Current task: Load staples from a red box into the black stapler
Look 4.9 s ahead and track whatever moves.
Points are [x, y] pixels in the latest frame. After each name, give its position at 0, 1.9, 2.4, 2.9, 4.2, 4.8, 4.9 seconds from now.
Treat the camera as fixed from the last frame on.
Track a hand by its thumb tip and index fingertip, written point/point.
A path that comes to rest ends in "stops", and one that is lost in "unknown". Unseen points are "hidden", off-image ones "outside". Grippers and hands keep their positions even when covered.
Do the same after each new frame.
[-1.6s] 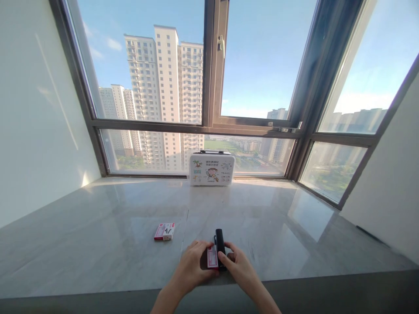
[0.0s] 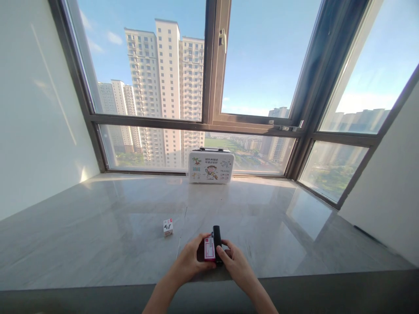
black stapler: [217, 244] [272, 234] [278, 236] stops
red staple box: [209, 249] [266, 238] [273, 240] stops
small white printed box: [168, 227] [257, 225] [263, 227] stops
right hand: [219, 247]/[218, 243] [269, 251]/[264, 242] [294, 260]/[295, 253] [209, 246]/[208, 249] [211, 251]/[213, 255] stops

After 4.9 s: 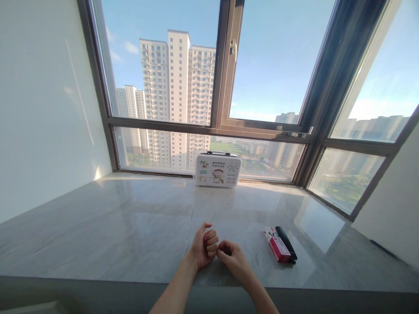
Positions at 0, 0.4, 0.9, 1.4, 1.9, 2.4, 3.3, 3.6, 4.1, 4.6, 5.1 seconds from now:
black stapler: [286, 244] [286, 244] [286, 244] [286, 244] [286, 244] [286, 244] [286, 244] [286, 244] [286, 244] [273, 241] [241, 240]
red staple box: [281, 248] [281, 248] [281, 248] [281, 248] [281, 248] [281, 248] [281, 248] [281, 248] [281, 248] [267, 244] [223, 238]
small white printed box: [270, 233] [270, 233] [270, 233] [270, 233] [270, 233] [270, 233] [270, 233] [270, 233] [270, 233] [259, 231] [226, 226]
left hand: [211, 225]/[206, 240] [210, 225]/[205, 239] [211, 225]/[205, 239] [210, 227]/[204, 239] [211, 228]/[205, 239] [213, 229]/[205, 239] [210, 228]/[204, 241] [212, 228]/[205, 240] [223, 255]/[223, 238] [224, 253]/[222, 237] [227, 244]/[221, 237]
right hand: [219, 253]/[219, 256] [218, 254]/[218, 256] [217, 253]/[217, 256] [216, 255]/[217, 260] [218, 256]/[220, 258] [216, 255]/[220, 258] [218, 252]/[217, 256] [217, 254]/[218, 258] [244, 247]/[242, 243] [270, 235]/[270, 248] [242, 233]/[241, 236]

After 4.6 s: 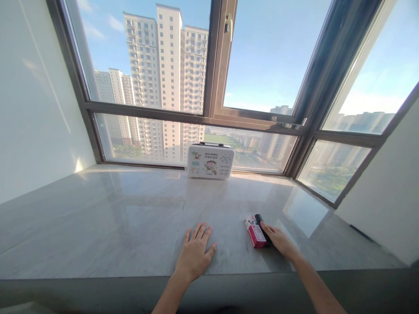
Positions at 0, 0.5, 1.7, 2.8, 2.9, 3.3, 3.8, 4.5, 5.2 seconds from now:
black stapler: [263, 230] [233, 231] [234, 230] [228, 231] stops
red staple box: [257, 243] hidden [210, 227] [212, 247] [212, 248] [219, 249] [210, 246] [209, 246] [206, 247]
red staple box: [256, 239] hidden [186, 219] stops
red staple box: [258, 234] [215, 229] [170, 237] stops
small white printed box: [251, 222] [218, 218] stops
left hand: [215, 244]/[213, 229] [218, 235]/[213, 228] [214, 234]/[213, 222] [206, 255]/[209, 242] [208, 257]/[209, 245] [207, 257]/[206, 246] [205, 258]/[209, 241] [205, 258]/[208, 242] [203, 252]/[200, 241]
right hand: [262, 225]/[261, 237] [234, 224]/[233, 226] [233, 232]/[236, 229] [246, 230]/[243, 237] [238, 235]/[236, 246] [231, 241]/[233, 250] [220, 235]/[219, 234] [209, 231]/[211, 234] [214, 247]/[213, 246]

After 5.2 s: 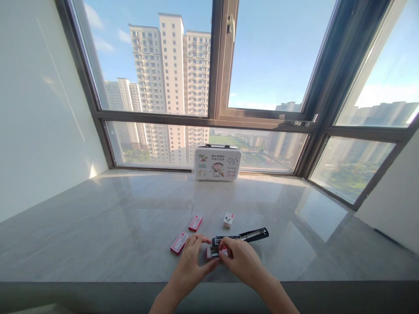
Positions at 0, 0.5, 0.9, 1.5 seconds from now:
black stapler: [239, 238] [243, 239] [238, 238] [231, 236]
red staple box: [217, 253] [228, 254] [228, 254] [206, 255]
left hand: [214, 258]/[210, 247] [221, 247]/[222, 253] [226, 248]/[225, 243] [208, 258]/[206, 256]
right hand: [225, 253]/[224, 252] [243, 250]/[252, 263] [246, 228]/[245, 228] [228, 240]/[233, 235]

